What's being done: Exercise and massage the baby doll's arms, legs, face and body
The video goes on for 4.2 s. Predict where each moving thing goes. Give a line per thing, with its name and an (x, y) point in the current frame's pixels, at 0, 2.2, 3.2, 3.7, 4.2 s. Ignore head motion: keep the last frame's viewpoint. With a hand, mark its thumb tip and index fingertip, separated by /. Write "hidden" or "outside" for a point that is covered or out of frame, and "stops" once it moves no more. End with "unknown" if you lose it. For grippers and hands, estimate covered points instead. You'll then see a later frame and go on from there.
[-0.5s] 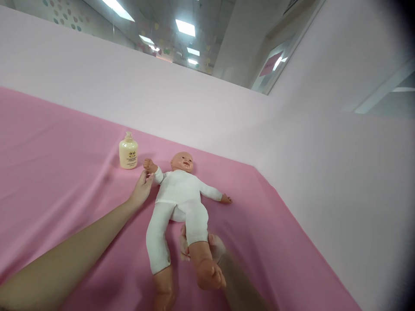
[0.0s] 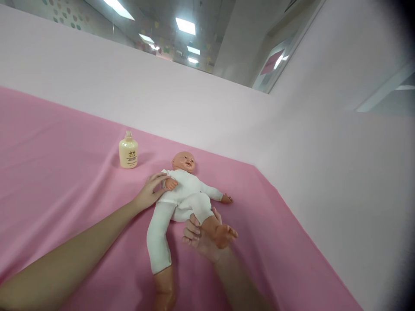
left hand: (166, 186)/(169, 178) (155, 172)/(154, 169) (157, 174)/(158, 171) (159, 176)/(159, 172) (166, 186)/(168, 177)

